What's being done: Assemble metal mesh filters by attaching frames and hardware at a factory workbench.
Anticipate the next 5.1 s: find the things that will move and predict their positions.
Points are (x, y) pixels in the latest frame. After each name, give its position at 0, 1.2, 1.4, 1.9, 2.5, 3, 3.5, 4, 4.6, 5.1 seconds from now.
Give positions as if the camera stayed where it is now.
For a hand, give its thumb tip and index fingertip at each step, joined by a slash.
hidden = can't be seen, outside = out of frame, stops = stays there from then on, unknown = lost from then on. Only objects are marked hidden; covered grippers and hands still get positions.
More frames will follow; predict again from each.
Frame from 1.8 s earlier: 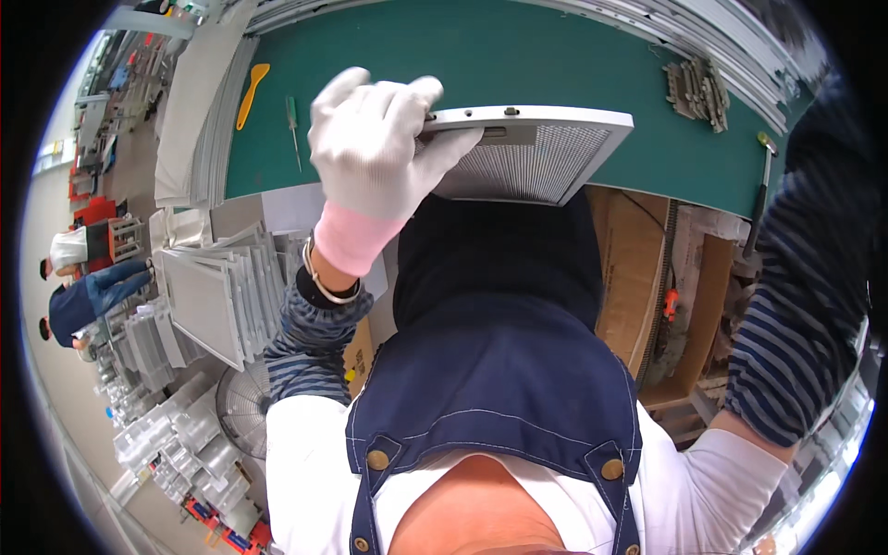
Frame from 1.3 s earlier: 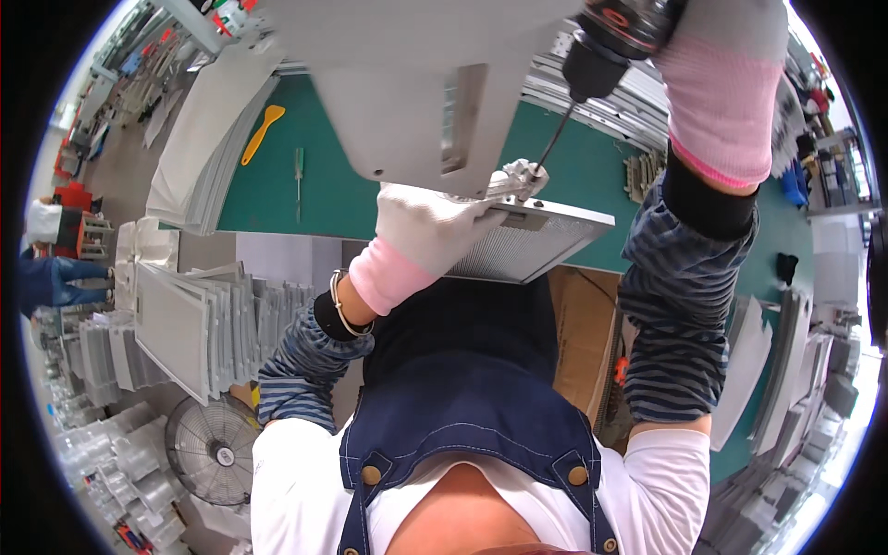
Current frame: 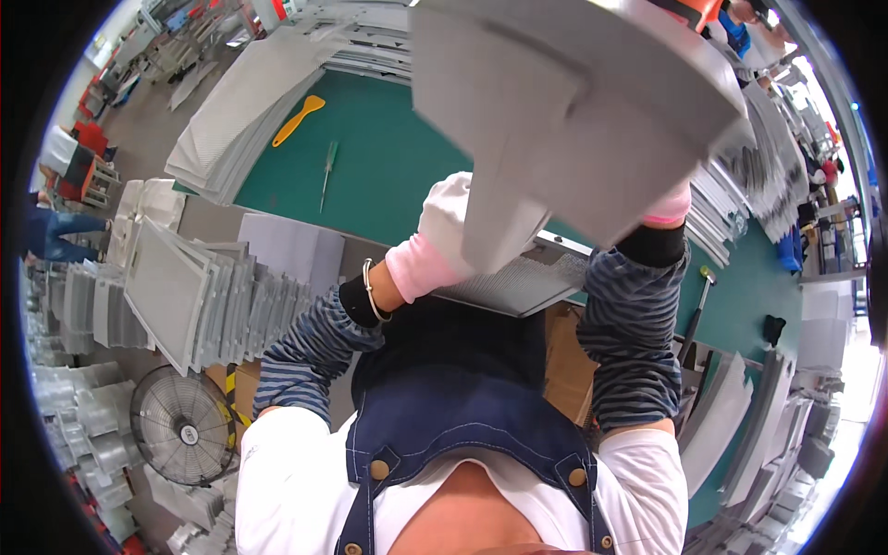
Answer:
aluminum-framed mesh filter: (520, 282) (468, 232) (504, 219) (470, 245) (467, 244) (464, 244) (446, 242) (456, 237) (487, 152) (445, 101)
yellow-faced mallet with black grip: (697, 312) (697, 312) (697, 312) (700, 299) (647, 242) (609, 254) (472, 168) (635, 282) stops
left hand: (511, 235)/(517, 206) (312, 167)/(321, 146) (353, 184)/(353, 160) (385, 167)/(415, 155) unknown

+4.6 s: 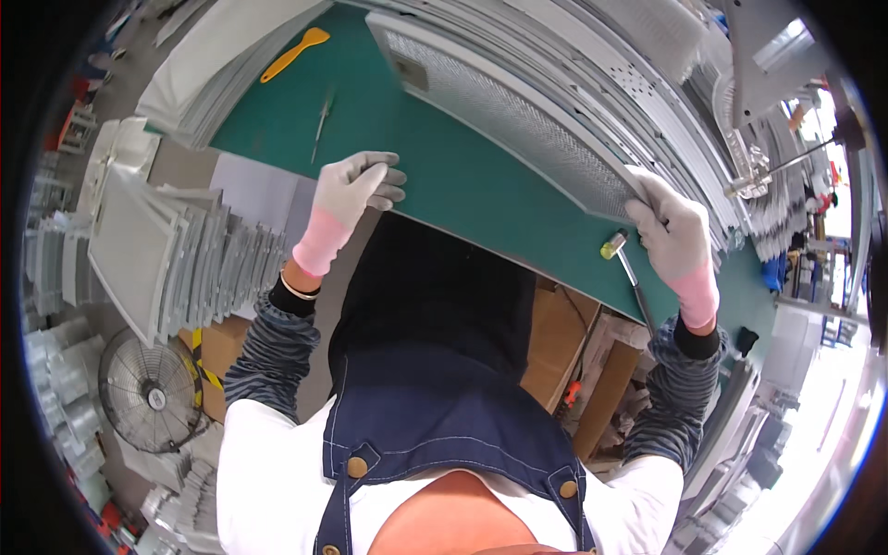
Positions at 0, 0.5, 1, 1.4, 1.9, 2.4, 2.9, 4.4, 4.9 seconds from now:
aluminum-framed mesh filter: (506, 118) (474, 55) (461, 94) (458, 119) (596, 125) (560, 55) (567, 59) (525, 85) (552, 107)
yellow-faced mallet with black grip: (635, 282) (635, 282) (635, 282) (635, 282) (635, 282) (633, 278) hidden (611, 274) (611, 274)
left hand: (382, 162)/(392, 156) (421, 140)/(440, 157) (442, 197)/(462, 175) (448, 217)/(478, 203) (725, 161)/(765, 105) (730, 130)/(733, 87) (736, 126)/(727, 100) (628, 233)/(671, 199) (663, 208)/(651, 195)
right hand: (629, 208)/(626, 171) (607, 209)/(603, 185) (600, 183)/(594, 166) (587, 163)/(600, 138) (727, 151)/(757, 120) (616, 260)/(618, 247) unknown

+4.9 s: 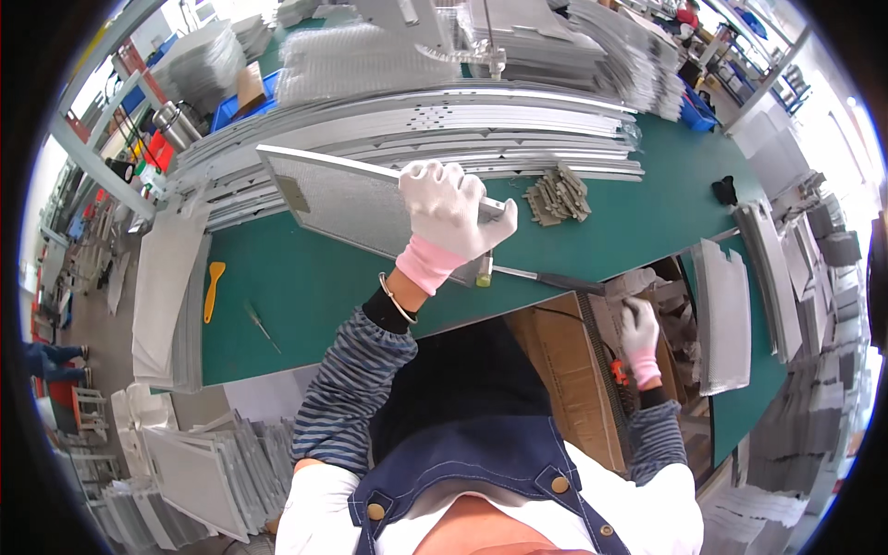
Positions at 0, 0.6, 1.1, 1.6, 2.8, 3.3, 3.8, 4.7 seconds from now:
aluminum-framed mesh filter: (375, 208) (452, 252) (450, 232) (368, 213) (353, 203) (352, 199) (352, 293) (347, 279)
orange corded power drill: (620, 375) (615, 369) (619, 381) (752, 318) (390, 105) (297, 147) (734, 280) (565, 367)
left hand: (500, 201)/(477, 205) (459, 192)/(450, 200) (468, 215)/(472, 205) (487, 219)/(482, 199) (505, 235)/(494, 204) (506, 231)/(486, 216) (442, 379)/(412, 341) (328, 353)/(328, 347)
right hand: (627, 310)/(628, 300) (620, 382)/(622, 379) (619, 394)/(626, 380) (728, 308)/(740, 271) (486, 90)/(371, 107) (563, 95)/(448, 151) (744, 298)/(720, 296) (522, 239)/(510, 195)

